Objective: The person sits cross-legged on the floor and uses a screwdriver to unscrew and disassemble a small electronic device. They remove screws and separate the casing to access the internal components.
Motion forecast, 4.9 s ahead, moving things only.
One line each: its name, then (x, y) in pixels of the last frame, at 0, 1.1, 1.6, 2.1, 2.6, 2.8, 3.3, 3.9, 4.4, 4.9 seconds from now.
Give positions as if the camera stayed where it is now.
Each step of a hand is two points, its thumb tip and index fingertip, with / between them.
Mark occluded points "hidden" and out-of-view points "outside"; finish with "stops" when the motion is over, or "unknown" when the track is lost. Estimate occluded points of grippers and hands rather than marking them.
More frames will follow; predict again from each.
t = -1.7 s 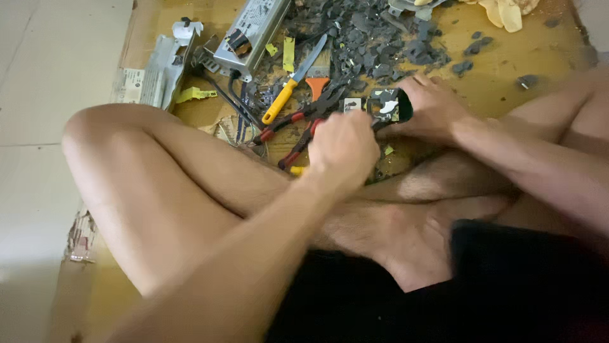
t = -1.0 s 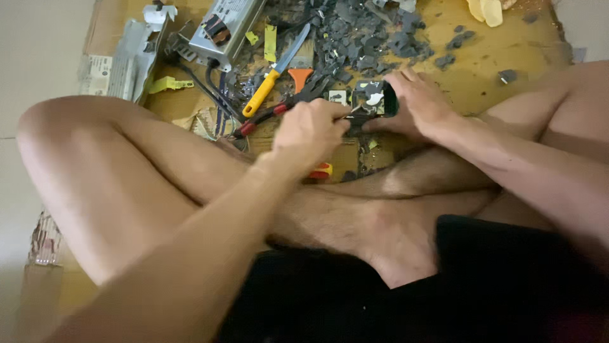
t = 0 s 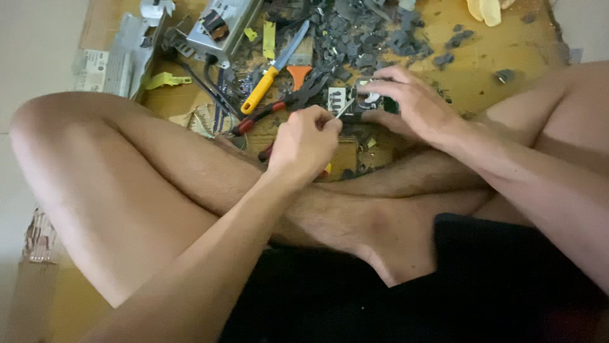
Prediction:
thin metal screwdriver: (341, 112) (341, 126) (343, 127) (343, 124) (350, 120) (353, 118) (347, 121) (341, 120) (350, 117) hidden
circuit board with components: (373, 102) (374, 101) (374, 101) (374, 101) (376, 98) (376, 99) (375, 102) (359, 100) (376, 99) (377, 98)
small white fragment: (371, 97) hidden (423, 68) stops
left hand: (335, 123)/(337, 129) (341, 135)/(342, 139) (337, 136)/(339, 141) (335, 133)/(342, 140) (348, 132)/(344, 138) (348, 128)/(354, 132) (340, 132)/(341, 138) (338, 131)/(338, 132) (339, 126)/(339, 131) (336, 106)/(336, 112)
right hand: (405, 103)/(362, 95) (373, 82)/(377, 92) (382, 93)/(375, 69) (367, 114)/(374, 79) (359, 123)/(372, 76) (383, 101)/(369, 75) (362, 111)/(362, 102) (376, 93)/(381, 95) (346, 114)/(374, 70) (364, 112)/(374, 73)

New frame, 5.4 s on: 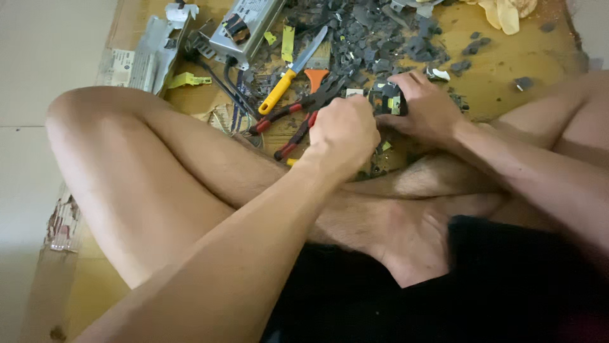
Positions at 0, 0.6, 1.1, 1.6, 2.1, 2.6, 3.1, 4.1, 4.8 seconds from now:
left hand: (360, 124)/(356, 125) (354, 127)/(365, 121) (344, 129)/(355, 134) (349, 131)/(355, 123) (362, 130)/(368, 125) (364, 130)/(367, 127) (360, 126)/(368, 123) (358, 130)/(366, 133) (354, 130)/(365, 136)
right hand: (373, 117)/(390, 79) (391, 111)/(386, 77) (387, 100)/(409, 69) (380, 116)/(395, 78) (379, 116)/(396, 77) (379, 114)/(397, 74) (403, 103)/(384, 88) (396, 112)/(402, 76) (389, 114)/(400, 76)

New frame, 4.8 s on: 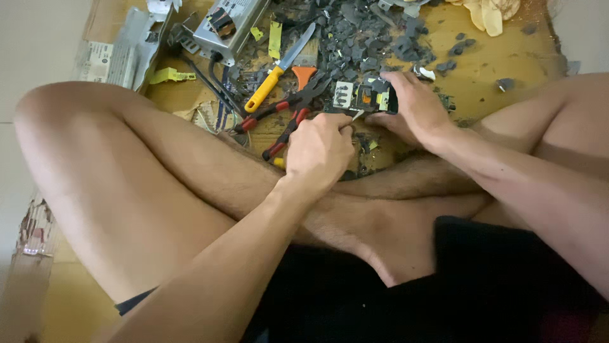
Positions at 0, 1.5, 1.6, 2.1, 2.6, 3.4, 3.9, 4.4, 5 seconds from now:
left hand: (342, 130)/(353, 136) (353, 124)/(358, 121) (344, 131)/(355, 128) (362, 127)/(362, 128) (358, 124)/(359, 117) (343, 122)/(346, 129) (362, 121)/(367, 119) (356, 122)/(362, 123) (353, 124)/(357, 135)
right hand: (377, 113)/(388, 76) (365, 115)/(383, 71) (362, 112)/(383, 70) (371, 111)/(386, 68) (376, 107)/(387, 69) (377, 113)/(385, 72) (374, 109)/(385, 65) (379, 103)/(388, 72) (374, 105)/(380, 100)

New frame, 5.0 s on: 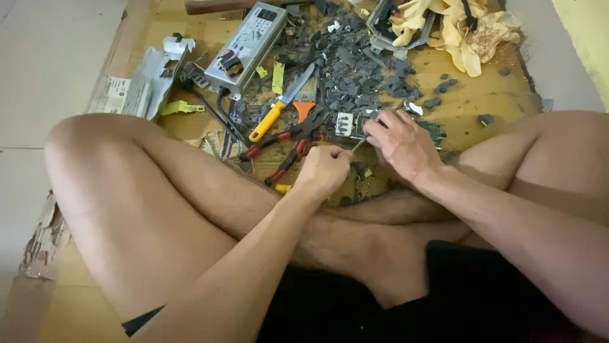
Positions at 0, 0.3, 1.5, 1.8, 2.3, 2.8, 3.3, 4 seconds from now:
thin metal screwdriver: (356, 147) (355, 148) (338, 143) (355, 151) (355, 153) (358, 149) (362, 147) (352, 142)
left hand: (348, 156)/(352, 165) (347, 158)/(353, 167) (338, 150)/(339, 149) (348, 161)/(358, 161) (348, 161)/(356, 166) (346, 159)/(356, 161) (348, 161)/(355, 167) (348, 149)/(357, 163)
right hand: (367, 138)/(372, 133) (371, 137)/(372, 129) (388, 130)/(388, 123) (376, 143)/(386, 107) (376, 147)/(386, 110) (377, 144)/(387, 108) (371, 147)/(386, 111) (357, 141)/(381, 106)

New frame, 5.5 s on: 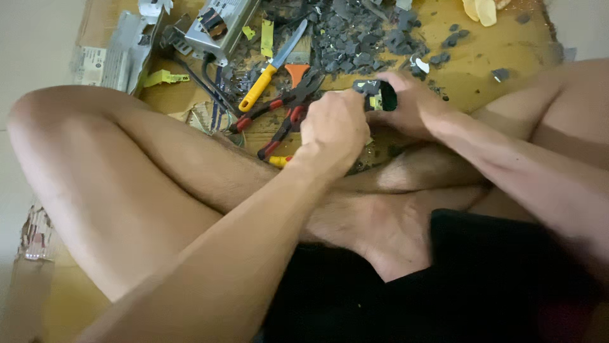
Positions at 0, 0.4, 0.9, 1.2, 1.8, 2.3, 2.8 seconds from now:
thin metal screwdriver: hidden hidden (358, 92) (347, 119) (359, 103) hidden hidden
left hand: (351, 116)/(349, 122) (365, 98)/(358, 106) (352, 95)/(356, 101) (339, 129)/(332, 148) (348, 116)/(355, 119) (363, 118)/(369, 121) (366, 114)/(365, 122)
right hand: (360, 116)/(370, 73) (358, 111)/(367, 75) (364, 90)/(368, 71) (365, 89)/(381, 87) (385, 106)/(393, 78) (383, 114)/(386, 80) (372, 111)/(384, 77)

